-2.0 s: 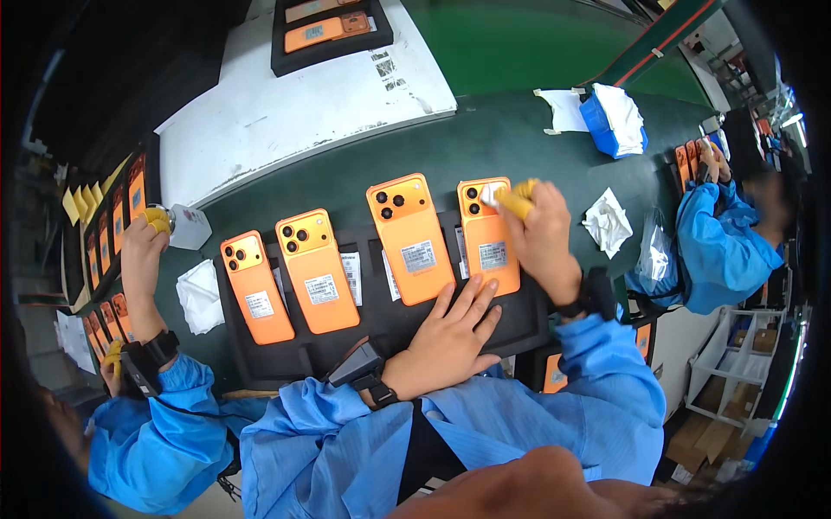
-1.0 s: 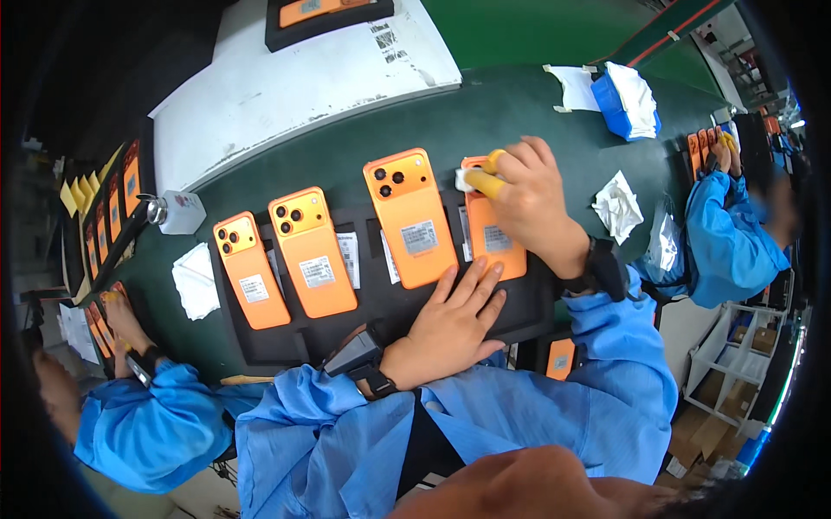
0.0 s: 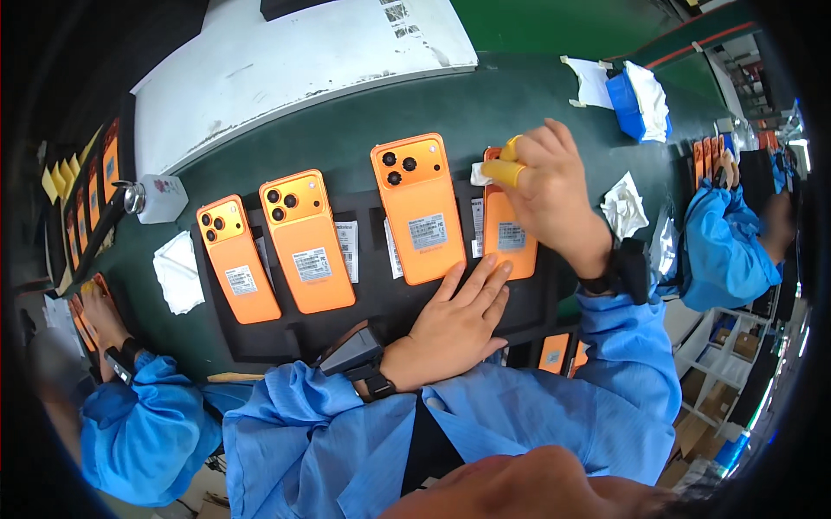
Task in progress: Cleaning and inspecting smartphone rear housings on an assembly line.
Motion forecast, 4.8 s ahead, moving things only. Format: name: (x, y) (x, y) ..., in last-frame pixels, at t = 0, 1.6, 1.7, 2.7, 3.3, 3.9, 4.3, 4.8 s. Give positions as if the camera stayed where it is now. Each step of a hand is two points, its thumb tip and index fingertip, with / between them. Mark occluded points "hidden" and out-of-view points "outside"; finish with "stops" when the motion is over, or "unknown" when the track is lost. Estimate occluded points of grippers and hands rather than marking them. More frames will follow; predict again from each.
small white wipe: (479, 174) (504, 172) (520, 177) (516, 175) (492, 172) (538, 170) (513, 167) (529, 170)
right hand: (508, 179)/(495, 171) (538, 181)/(525, 168) (545, 186)/(534, 174) (536, 186)/(523, 173) (519, 180)/(508, 172) (560, 188)/(548, 169) (531, 187)/(519, 170) (546, 190)/(535, 171)

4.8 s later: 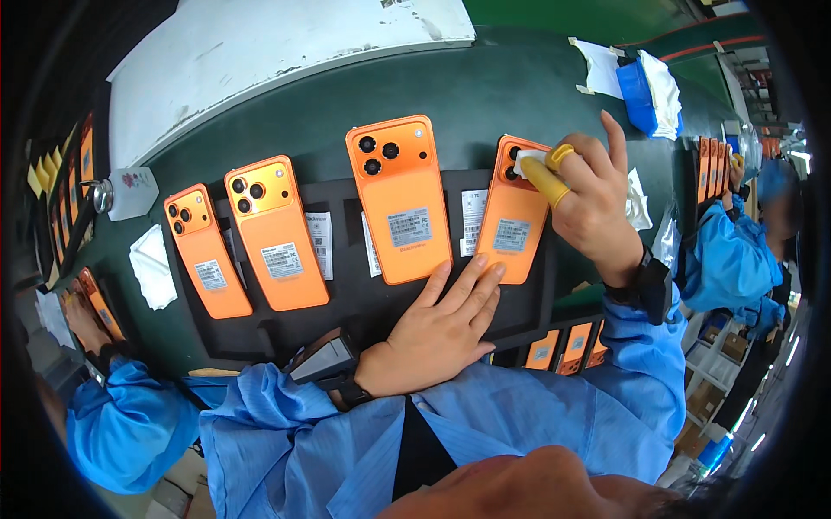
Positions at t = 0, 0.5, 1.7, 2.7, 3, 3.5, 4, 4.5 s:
small white wipe: (527, 161) (509, 154) (532, 152) (523, 162) (520, 131) (524, 169) (531, 133) (539, 174)
right hand: (546, 185)/(534, 162) (534, 181)/(521, 157) (555, 175)/(548, 152) (544, 179)/(535, 163) (535, 164)/(525, 142) (526, 191)/(521, 178) (539, 161)/(535, 146) (547, 204)/(542, 178)

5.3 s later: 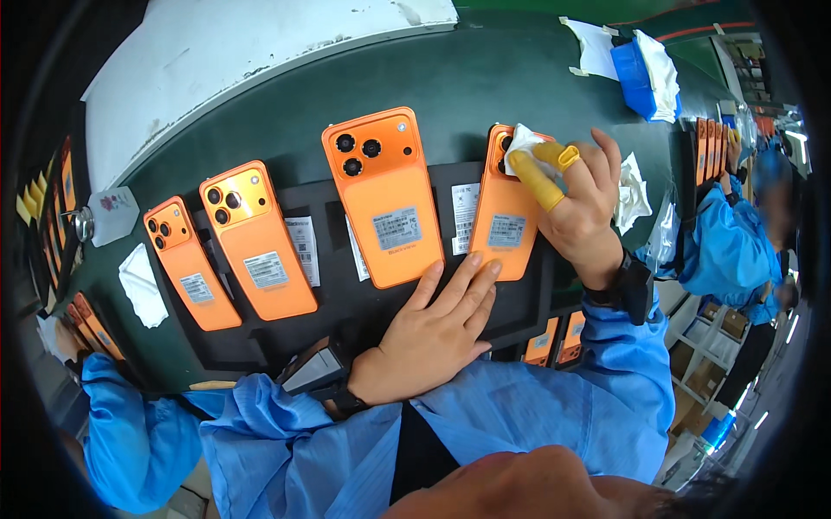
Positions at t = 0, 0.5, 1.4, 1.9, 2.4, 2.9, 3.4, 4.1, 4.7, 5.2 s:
small white wipe: (522, 144) (518, 139) (525, 134) (564, 130) (550, 152) (552, 143) (486, 155) (565, 145) (536, 113) (584, 155)
right hand: (538, 183)/(522, 155) (538, 186)/(519, 150) (545, 178)/(525, 145) (577, 151)/(569, 130) (566, 183)/(557, 159) (561, 168)/(557, 144) (501, 177)/(488, 154) (571, 159)/(573, 143) (546, 132)/(547, 113) (570, 149)/(579, 128)

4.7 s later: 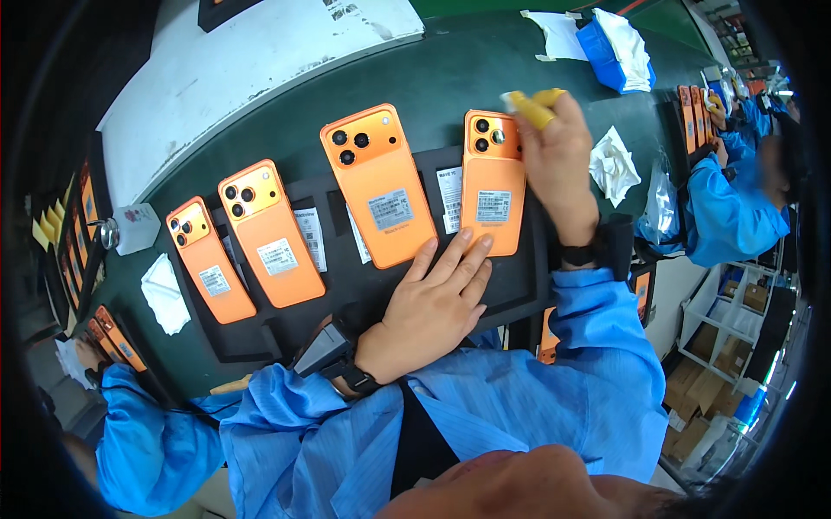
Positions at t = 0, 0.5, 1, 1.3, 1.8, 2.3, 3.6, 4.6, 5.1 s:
orange smartphone: (493, 183) (493, 183) (500, 192) (489, 248) (430, 359) (416, 387) stops
small white wipe: (508, 101) (559, 133) (556, 143) (554, 151) (549, 165) stops
left hand: (478, 312)/(487, 269) (473, 309)/(484, 271) (467, 242)/(452, 191) (476, 258)/(483, 225) (414, 371)/(427, 336) (404, 395)/(417, 369) (405, 394)/(415, 361) (412, 395)/(419, 363) (409, 396)/(420, 365)
right hand: (519, 117)/(517, 100) (544, 129)/(552, 109) (530, 150)/(527, 131) (526, 175)/(512, 149) (465, 320)/(457, 229) (430, 355)/(414, 298) (421, 360)/(407, 320) (428, 358)/(414, 322) (428, 360)/(413, 324)

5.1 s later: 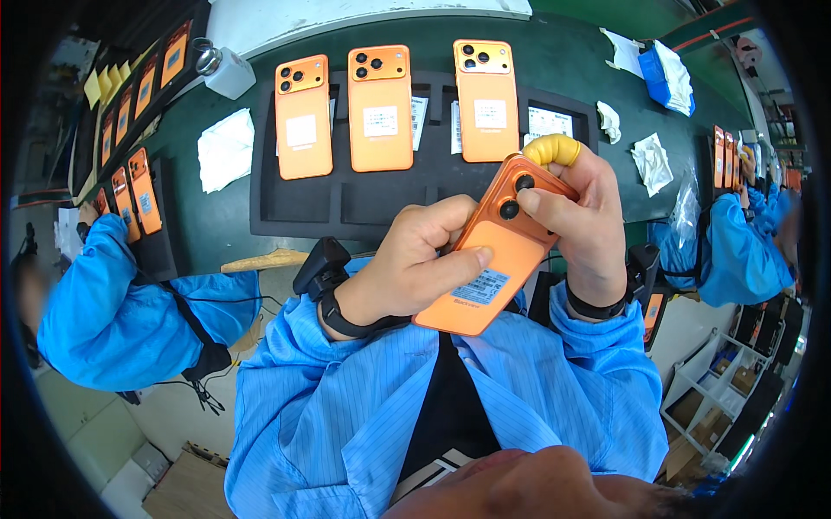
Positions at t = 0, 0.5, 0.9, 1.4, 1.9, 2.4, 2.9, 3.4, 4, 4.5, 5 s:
left hand: (484, 257)/(498, 234) (487, 262)/(501, 236) (488, 258)/(500, 238) (493, 259)/(503, 239) (498, 264)/(505, 244) (495, 267)/(504, 246) (495, 264)/(503, 247) (495, 266)/(502, 247) (493, 268)/(505, 247) (487, 258)/(500, 239) (486, 265)/(490, 251)
right hand: (527, 195)/(519, 163) (527, 199)/(518, 165) (526, 195)/(519, 162) (529, 196)/(522, 166) (533, 200)/(525, 169) (532, 203)/(524, 169) (531, 200)/(525, 169) (532, 204)/(524, 172) (527, 202)/(519, 169) (527, 206)/(515, 155) (521, 219)/(509, 170)

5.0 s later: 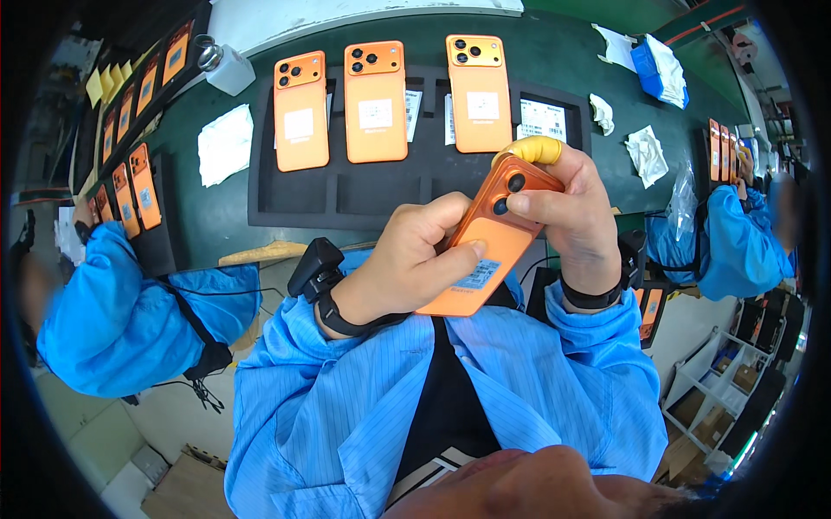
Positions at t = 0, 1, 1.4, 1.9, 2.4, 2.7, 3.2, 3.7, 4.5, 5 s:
orange smartphone: (490, 237) (483, 239) (481, 239) (478, 239) (473, 240) (472, 246) (470, 255) (460, 230) (462, 94) (459, 100)
left hand: (480, 249)/(485, 235) (473, 250)/(479, 235) (472, 249)/(484, 228) (469, 240)/(489, 214) (465, 238)/(486, 209) (464, 246)/(485, 217) (462, 258)/(484, 229) (446, 223)/(465, 195) (437, 64)/(455, 58) (434, 77)/(452, 65)
right hand: (513, 201)/(500, 155) (507, 201)/(491, 154) (506, 195)/(488, 152) (501, 183)/(484, 151) (499, 179)/(479, 141) (499, 188)/(476, 145) (499, 195)/(471, 154) (518, 180)/(484, 147) (494, 95)/(478, 77) (492, 105)/(478, 87)

